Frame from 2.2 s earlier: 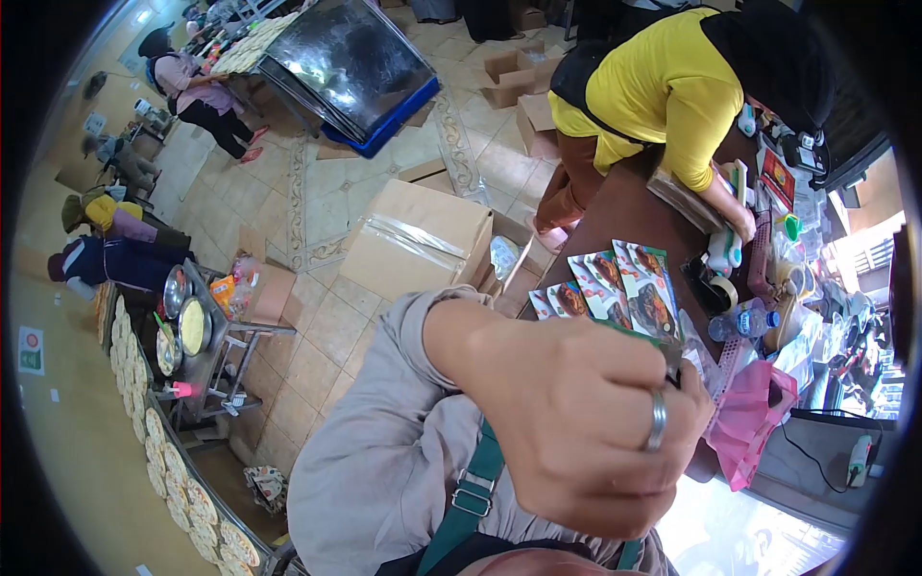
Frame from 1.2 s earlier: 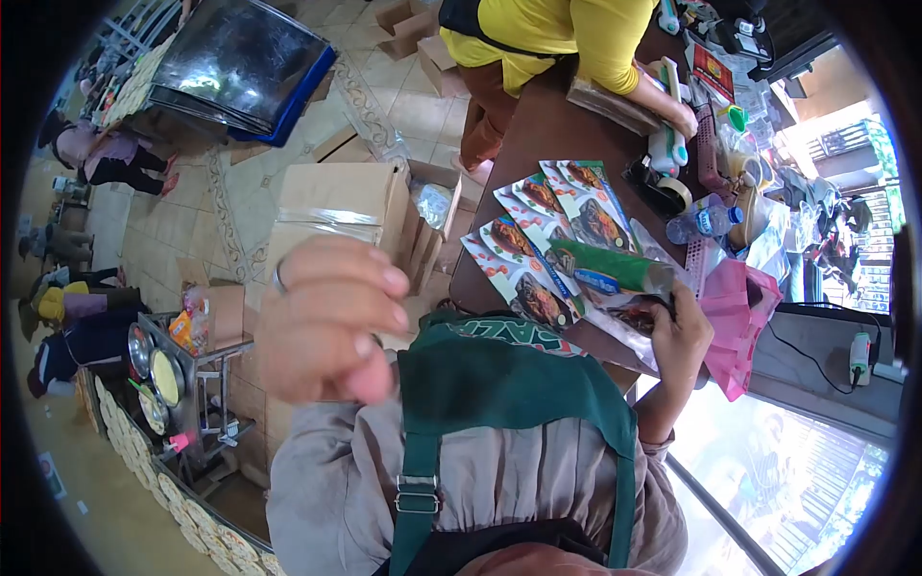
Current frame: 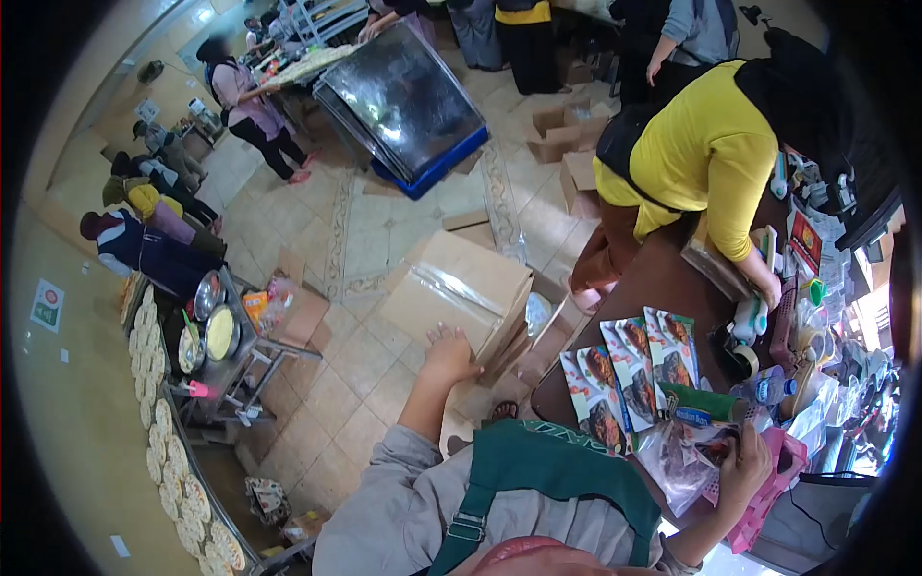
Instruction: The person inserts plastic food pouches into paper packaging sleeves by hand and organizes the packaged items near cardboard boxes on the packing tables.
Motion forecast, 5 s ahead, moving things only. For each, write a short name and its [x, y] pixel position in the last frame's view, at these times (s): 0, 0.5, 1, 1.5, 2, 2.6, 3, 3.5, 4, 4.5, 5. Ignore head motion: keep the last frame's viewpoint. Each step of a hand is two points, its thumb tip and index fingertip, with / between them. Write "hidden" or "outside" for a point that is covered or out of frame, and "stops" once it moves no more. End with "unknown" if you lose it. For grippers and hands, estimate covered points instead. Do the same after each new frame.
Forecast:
green printed food package: [702, 419] [717, 441] [723, 453] [712, 446] [701, 447] [687, 453] [662, 442] [662, 438] [663, 440] [671, 445] [685, 453]
left hand: [478, 368]/[454, 331] [476, 362]/[463, 348] [469, 373]/[460, 350] [464, 376]/[456, 341] [463, 374]/[455, 336] [464, 373]/[457, 350] [468, 358]/[462, 338] stops
right hand: [736, 443]/[748, 422] [734, 456]/[748, 437] [733, 463]/[745, 448] [728, 456]/[739, 441] [721, 460]/[732, 445] [715, 465]/[728, 449] [713, 460]/[725, 442] [715, 454]/[727, 436] [713, 458]/[726, 438] [715, 463]/[730, 444] [724, 461]/[737, 443]

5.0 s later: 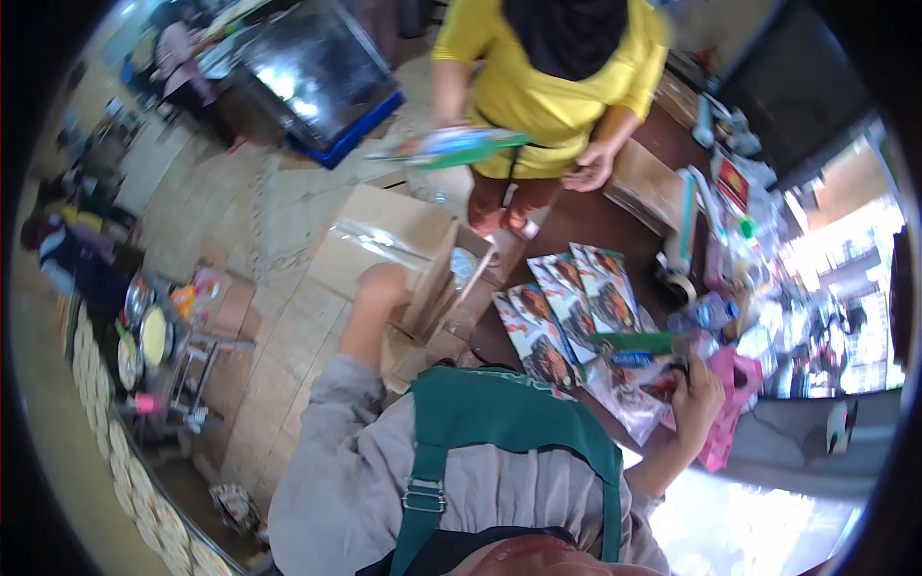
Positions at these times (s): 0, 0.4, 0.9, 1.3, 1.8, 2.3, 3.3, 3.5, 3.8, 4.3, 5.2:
green printed food package: [643, 361] [682, 306] [630, 286] [615, 307] [697, 192] [697, 192] [697, 192] [697, 192] [697, 192] [697, 192] hidden
green and white Masakan Ikan food package: [454, 145] [454, 145] [377, 224] [377, 226] [377, 224] [378, 226] [374, 236] [372, 239] [373, 234] [372, 245] [371, 250]
left hand: [407, 302]/[395, 285] [395, 295]/[376, 301] [328, 263]/[312, 270] [329, 264]/[326, 267] [330, 258]/[316, 252] [328, 263]/[324, 257] [336, 282]/[334, 282] [341, 285]/[339, 287] [336, 278]/[322, 280] [339, 293]/[339, 290] [328, 296]/[314, 304]
right hand: [681, 373]/[691, 354] [711, 322]/[720, 308] [657, 306]/[660, 290] [639, 320]/[643, 304] [650, 306]/[671, 291] [626, 315]/[641, 303] [628, 319]/[641, 307] [624, 314]/[637, 301] [617, 309]/[629, 295] stops

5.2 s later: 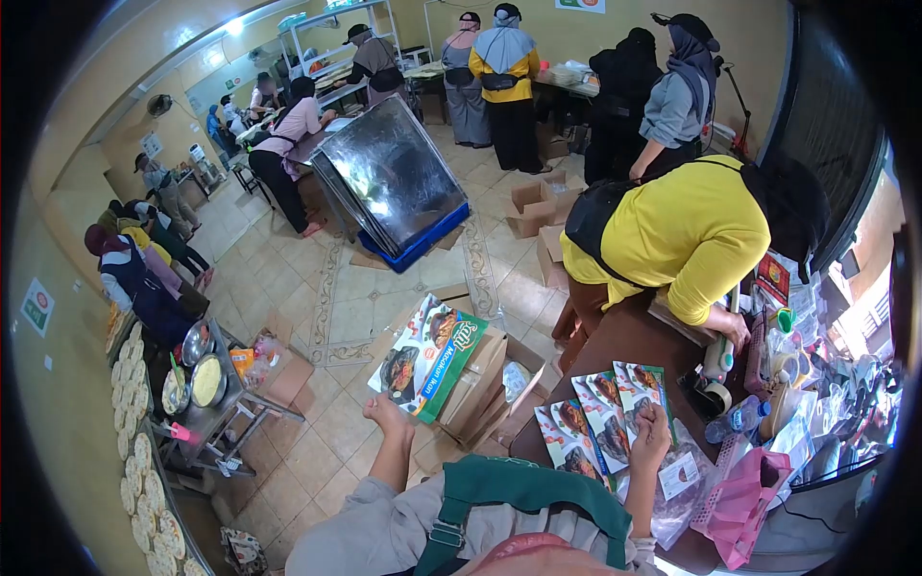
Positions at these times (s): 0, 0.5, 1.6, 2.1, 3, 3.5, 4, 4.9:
left hand: [385, 392]/[371, 396] [371, 385]/[351, 385] [445, 356]/[493, 364] [388, 575]/[584, 564] [379, 575]/[582, 572] [514, 447]/[512, 443] [399, 491]/[403, 489] outside
right hand: [647, 419]/[653, 405] [649, 420]/[663, 404] [665, 416]/[672, 408] [651, 419]/[656, 411] [640, 426]/[644, 416] [670, 424]/[680, 410] [660, 431]/[672, 434] [460, 481]/[445, 460]

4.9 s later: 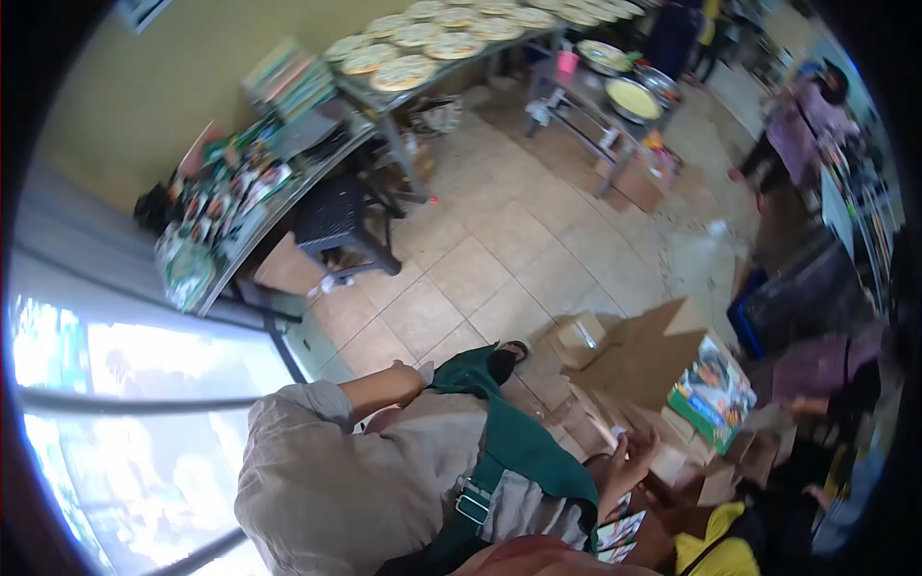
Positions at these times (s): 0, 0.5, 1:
left hand: [404, 404]/[411, 394] [318, 382]/[320, 377] [286, 362]/[289, 363]
right hand: [627, 439]/[652, 428] [442, 274]/[450, 246] [308, 210]/[306, 196]

